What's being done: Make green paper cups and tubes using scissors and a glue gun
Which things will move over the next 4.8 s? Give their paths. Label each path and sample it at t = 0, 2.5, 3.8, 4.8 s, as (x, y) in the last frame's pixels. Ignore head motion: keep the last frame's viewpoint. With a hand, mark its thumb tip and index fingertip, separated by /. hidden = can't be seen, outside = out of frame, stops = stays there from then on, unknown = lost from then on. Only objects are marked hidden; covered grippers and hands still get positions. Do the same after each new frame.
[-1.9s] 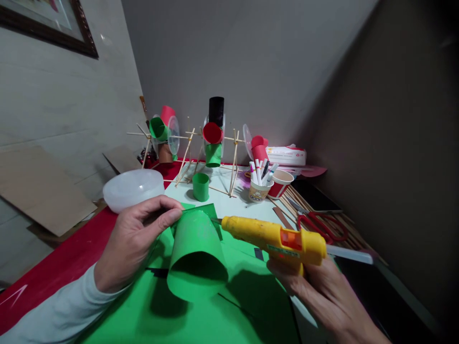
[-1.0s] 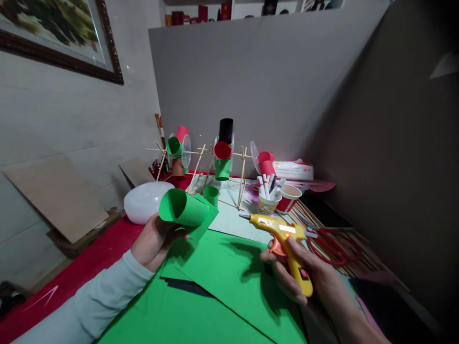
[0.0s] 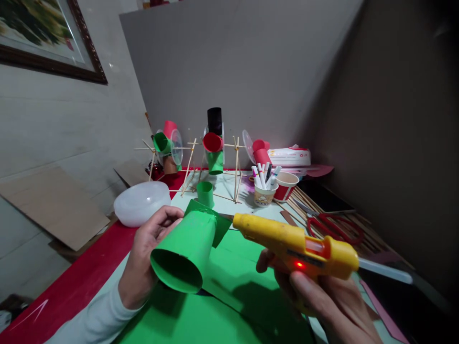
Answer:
green paper tube with square base: (189, 247) (195, 236) (181, 208) (192, 224)
yellow glue gun: (301, 250) (286, 244) (274, 234) hidden
left hand: (189, 226)/(183, 218) (189, 230)/(194, 227) (185, 215)/(183, 208) (186, 215)/(185, 228)
right hand: (288, 275)/(271, 261) (281, 260)/(270, 269) (272, 233)/(251, 259) unknown

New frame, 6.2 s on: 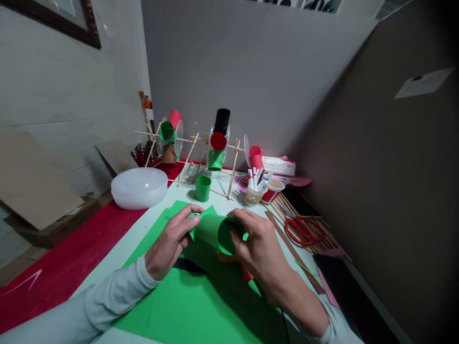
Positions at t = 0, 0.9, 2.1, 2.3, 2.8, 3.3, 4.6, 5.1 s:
green paper tube with square base: (217, 233) (225, 216) (186, 203) (190, 207) (208, 207) (231, 210) (248, 201) (250, 204)
left hand: (205, 214)/(204, 213) (193, 202)/(209, 201) (174, 196)/(192, 195) (178, 197)/(195, 198) (188, 198)/(205, 199) (196, 203)/(198, 205) (242, 202)/(245, 203) (248, 207)/(253, 207)
right hand: (235, 231)/(229, 235) (237, 212)/(237, 218) (185, 188)/(194, 192) (177, 188)/(184, 171) (205, 206)/(201, 186) (247, 201)/(245, 190) (266, 218)/(252, 215) (262, 217)/(254, 217)

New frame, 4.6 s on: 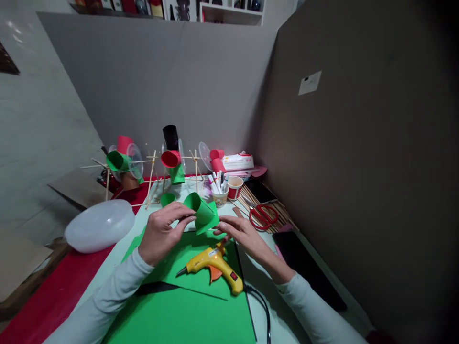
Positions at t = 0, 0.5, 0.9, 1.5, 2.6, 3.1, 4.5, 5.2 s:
green paper tube with square base: (202, 212) (204, 215) (207, 213) (197, 229) hidden (192, 227) (207, 221) (194, 237)
left hand: (194, 216)/(196, 217) (198, 221)/(202, 220) (177, 209)/(178, 207) (191, 229)/(186, 239) unknown
right hand: (217, 224)/(209, 223) (217, 222)/(213, 223) (221, 220)/(216, 220) (214, 233)/(207, 231) (219, 224)/(216, 225) (210, 241)/(205, 220) (225, 231)/(217, 233) (211, 249)/(202, 252)

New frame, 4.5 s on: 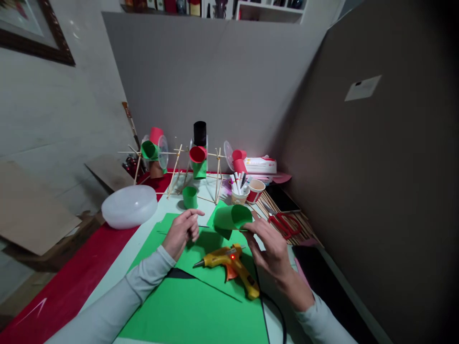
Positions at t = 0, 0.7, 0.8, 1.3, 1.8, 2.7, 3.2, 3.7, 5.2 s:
green paper tube with square base: (231, 219) (216, 233) (217, 234) (214, 232) (203, 232) (204, 233) (205, 233) (202, 234) (207, 228)
left hand: (200, 211)/(204, 211) (208, 214)/(222, 214) (210, 215)/(222, 214) (205, 216)/(213, 216) (207, 220)/(213, 216) (203, 216)/(215, 216) (200, 213)/(216, 213) (203, 216)/(210, 219) (199, 216)/(211, 212)
right hand: (248, 233)/(242, 233) (234, 247)/(225, 248) (233, 247)/(224, 248) (231, 244)/(226, 222) (201, 246)/(194, 218) (206, 244)/(196, 217) (209, 240)/(194, 218) (206, 243)/(197, 217) (211, 237)/(211, 239)

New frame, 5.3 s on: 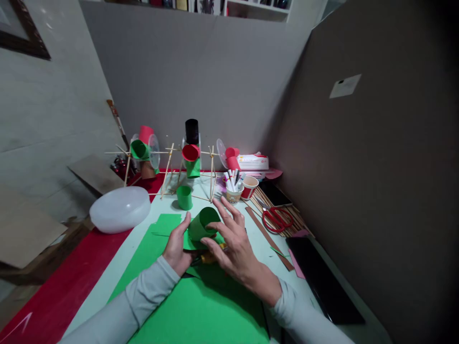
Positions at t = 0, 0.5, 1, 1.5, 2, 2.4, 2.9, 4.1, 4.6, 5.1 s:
green paper tube with square base: (202, 226) (204, 219) (216, 211) (218, 215) (211, 215) (215, 216) (209, 217) (189, 210) (184, 208) (183, 206)
left hand: (194, 216)/(207, 213) (189, 208)/(208, 207) (212, 222)/(201, 202) (215, 241)/(201, 198) (213, 231)/(198, 207) (220, 231)/(206, 208) (205, 216)/(204, 206) (186, 191)/(181, 203) (175, 191)/(173, 200) (171, 190)/(170, 199)
right hand: (205, 238)/(206, 233) (216, 224)/(214, 232) (227, 210)/(220, 214) (228, 209)/(229, 220) (230, 211)/(228, 213) (228, 213)/(228, 213) (217, 214)/(220, 214) (239, 179)/(240, 174) (230, 183)/(232, 176) (236, 176)/(238, 170)

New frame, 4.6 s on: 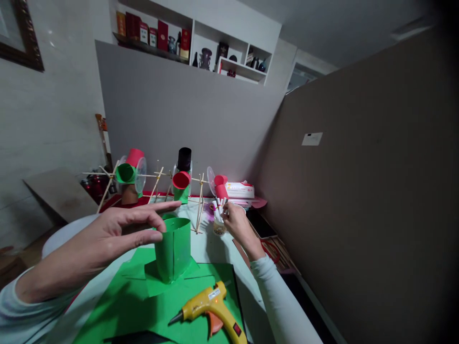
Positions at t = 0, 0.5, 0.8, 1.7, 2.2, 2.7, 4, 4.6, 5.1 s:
green paper tube with square base: (173, 250) (172, 247) (174, 238) (179, 245) (179, 246) (174, 262) (173, 281) (163, 260) (180, 299)
white marker with purple tip: (224, 208) (229, 212) (242, 201) (231, 236) (196, 235) (188, 243) (193, 245) (225, 225) (218, 242)
left hand: (166, 231)/(161, 240) (162, 229)/(157, 238) (167, 226)/(163, 234) (171, 229)/(168, 235) (174, 230)/(171, 236) (184, 245)/(182, 250) (190, 243)/(165, 265) (160, 214)/(153, 242) (179, 230)/(179, 256)
right hand: (219, 212)/(221, 205) (226, 206)/(227, 200) (253, 187)/(247, 187) (229, 216)/(214, 219) (202, 243)/(190, 242) (198, 244)/(196, 257) (207, 241)/(205, 256) (223, 232)/(221, 244) (195, 264)/(198, 264)

